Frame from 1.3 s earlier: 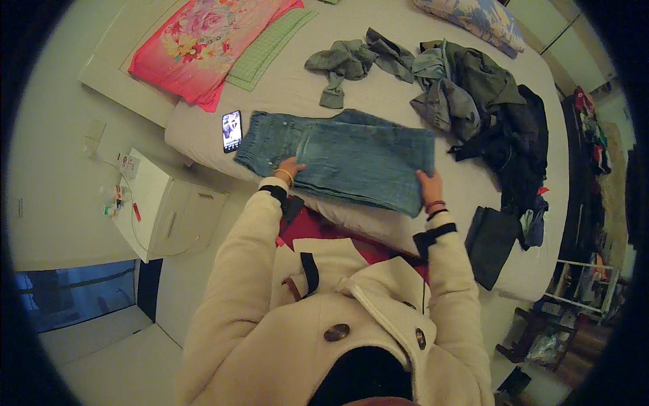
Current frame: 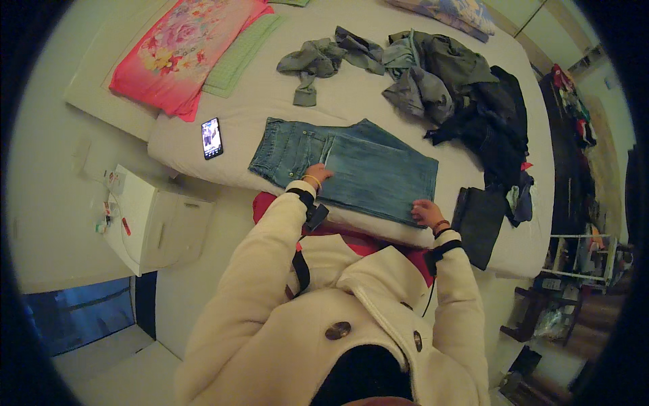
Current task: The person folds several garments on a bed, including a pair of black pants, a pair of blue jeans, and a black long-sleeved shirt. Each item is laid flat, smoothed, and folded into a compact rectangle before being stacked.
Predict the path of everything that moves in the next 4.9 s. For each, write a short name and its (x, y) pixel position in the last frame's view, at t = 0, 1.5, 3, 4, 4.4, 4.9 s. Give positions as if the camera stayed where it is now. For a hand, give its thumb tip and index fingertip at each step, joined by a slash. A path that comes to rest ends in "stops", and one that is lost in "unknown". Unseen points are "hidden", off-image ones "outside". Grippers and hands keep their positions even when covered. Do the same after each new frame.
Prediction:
blue jeans: (347, 168) (353, 169) (351, 172) (351, 169) (329, 157) (328, 161)
left hand: (333, 173)/(327, 173) (355, 178)/(356, 161) (386, 213)/(394, 199) (373, 192)/(376, 190) (337, 158)/(338, 163) (327, 175)/(322, 172)
right hand: (414, 208)/(413, 203) (382, 198)/(386, 185) (414, 222)/(425, 216) (420, 203)/(428, 193) (339, 192)/(345, 172) (369, 208)/(369, 199)

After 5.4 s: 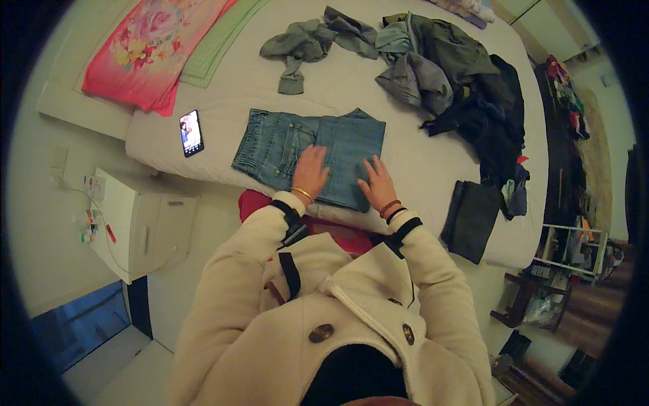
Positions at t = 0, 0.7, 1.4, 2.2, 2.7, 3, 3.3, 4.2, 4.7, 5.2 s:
blue jeans: (314, 152) (314, 152) (331, 153) (345, 155) (347, 159) (381, 196) (399, 222) (465, 218) (469, 218) (482, 216)
left hand: (327, 169)/(323, 150) (325, 166)/(327, 145) (300, 144)/(295, 118) (348, 157)/(342, 127) (338, 149)/(334, 115) (376, 189)/(405, 163) (396, 203)/(399, 195) (448, 221)/(444, 214) (438, 207)/(436, 197) (363, 170)/(348, 154)
right hand: (359, 181)/(364, 160) (356, 182)/(360, 158) (319, 182)/(318, 161) (350, 181)/(363, 176) (355, 179)/(356, 168) (394, 196)/(388, 178) (428, 203)/(429, 186) (470, 238)/(478, 235) (456, 238)/(475, 226) (473, 167)/(479, 158)

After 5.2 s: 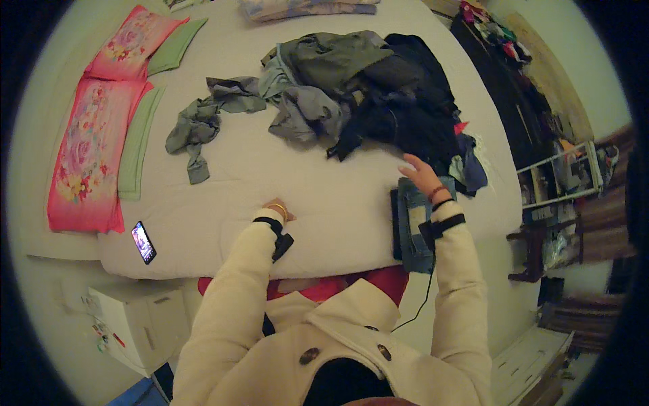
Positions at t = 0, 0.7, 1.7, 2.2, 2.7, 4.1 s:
blue jeans: (418, 221) (418, 221) (418, 221) (418, 221) (418, 221) (427, 209)
black jacket with red trim: (396, 122) (396, 122) (388, 151) (358, 170) (284, 194) (283, 188)
olive and dark navy garment: (360, 63) (339, 66) (263, 137) stops
left hand: (295, 220)/(278, 210) (299, 222)/(284, 215) (296, 221)/(281, 212) (295, 204)/(300, 212) (217, 218)/(216, 207) (296, 245)/(296, 222)
right hand: (400, 170)/(405, 155) (340, 90)/(343, 89) (346, 174)/(344, 164) (293, 245)/(286, 235) (320, 256)/(318, 252) (463, 226)/(466, 223)

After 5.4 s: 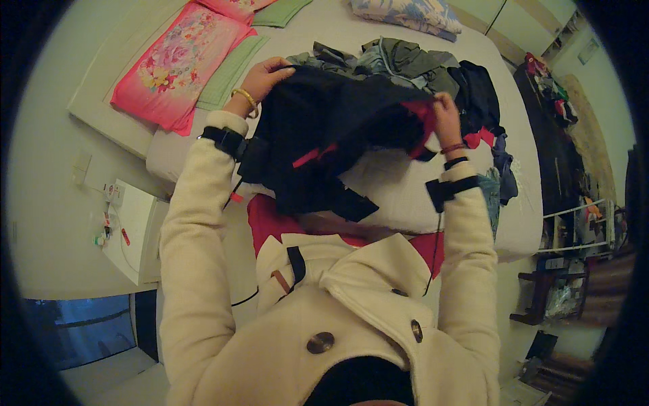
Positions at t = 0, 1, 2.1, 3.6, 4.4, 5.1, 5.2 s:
black jacket with red trim: (330, 132) (343, 100) (296, 97) (306, 166) (310, 159) (316, 158) (316, 157)
left hand: (293, 70)/(294, 72) outside outside (310, 102)/(298, 103) (260, 314)/(266, 312) (259, 296)/(260, 293) (263, 294)/(263, 291)
right hand: (433, 102)/(432, 99) (358, 128)/(359, 111) (333, 140)/(335, 125) (277, 215)/(278, 224) (361, 119)/(356, 111) (368, 124)/(363, 116) (372, 126)/(367, 118)

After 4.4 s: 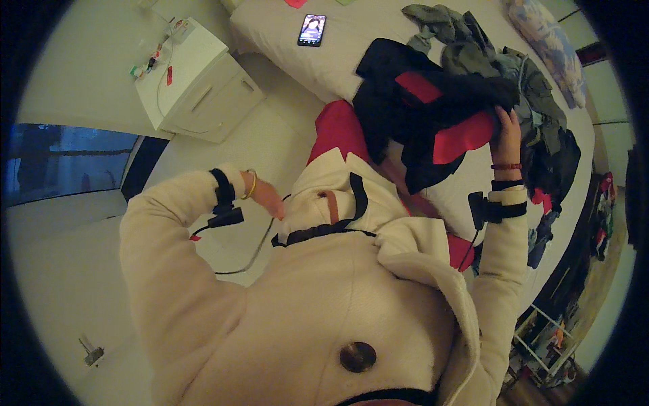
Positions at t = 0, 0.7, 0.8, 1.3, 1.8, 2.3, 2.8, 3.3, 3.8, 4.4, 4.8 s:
black jacket with red trim: (426, 107) (435, 110) (436, 110) (441, 123) (446, 121) (473, 130) (484, 46) (503, 71) (568, 105) (492, 99) (529, 83)
left hand: (276, 219)/(281, 220) (283, 199)/(284, 196) (288, 200)/(288, 196) (272, 217)/(274, 212) (307, 153)/(317, 159) (485, 88)/(484, 108) unknown
right hand: (496, 111)/(494, 101) (499, 121)/(497, 111) (501, 125)/(498, 114) (507, 145)/(505, 134) (506, 136)/(504, 127) (519, 137)/(513, 128) (516, 119)/(535, 102) (579, 147)/(578, 131) (567, 194)/(567, 190) (462, 189)/(466, 180) (423, 154)/(424, 145)

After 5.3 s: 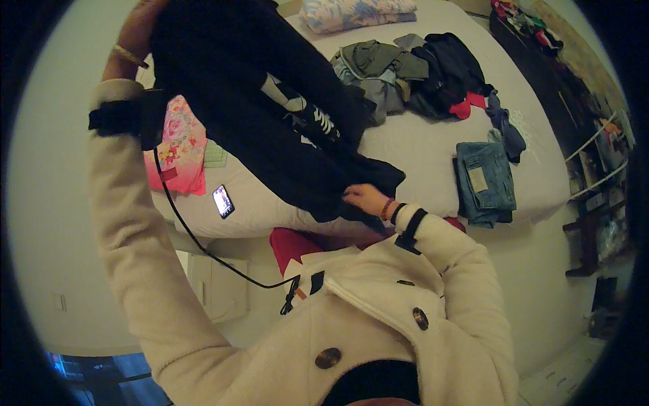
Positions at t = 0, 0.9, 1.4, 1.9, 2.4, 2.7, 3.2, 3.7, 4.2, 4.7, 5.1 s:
black jacket with red trim: (274, 112) (300, 100) (315, 144) (325, 160) (319, 162) (322, 163) (318, 165) (306, 154) (249, 103) (381, 131) (378, 167)
left hand: (162, 10)/outside (148, 5)/(156, 9) (203, 55)/(205, 64) (204, 82)/(205, 86) (201, 86)/(202, 90) (202, 85)/(204, 89) (200, 93)/(202, 93) (170, 111)/(171, 91) (94, 63)/(106, 53) outside (312, 161)/(312, 154)
right hand: (345, 199)/(346, 198) (455, 69)/(456, 69) (412, 174)/(420, 175) (411, 214)/(418, 213) (441, 199)/(436, 188) (441, 220)/(435, 219) (426, 239)/(431, 228) (503, 163)/(503, 162) (534, 109)/(529, 99) (609, 173)/(598, 143) (572, 152)/(569, 134)

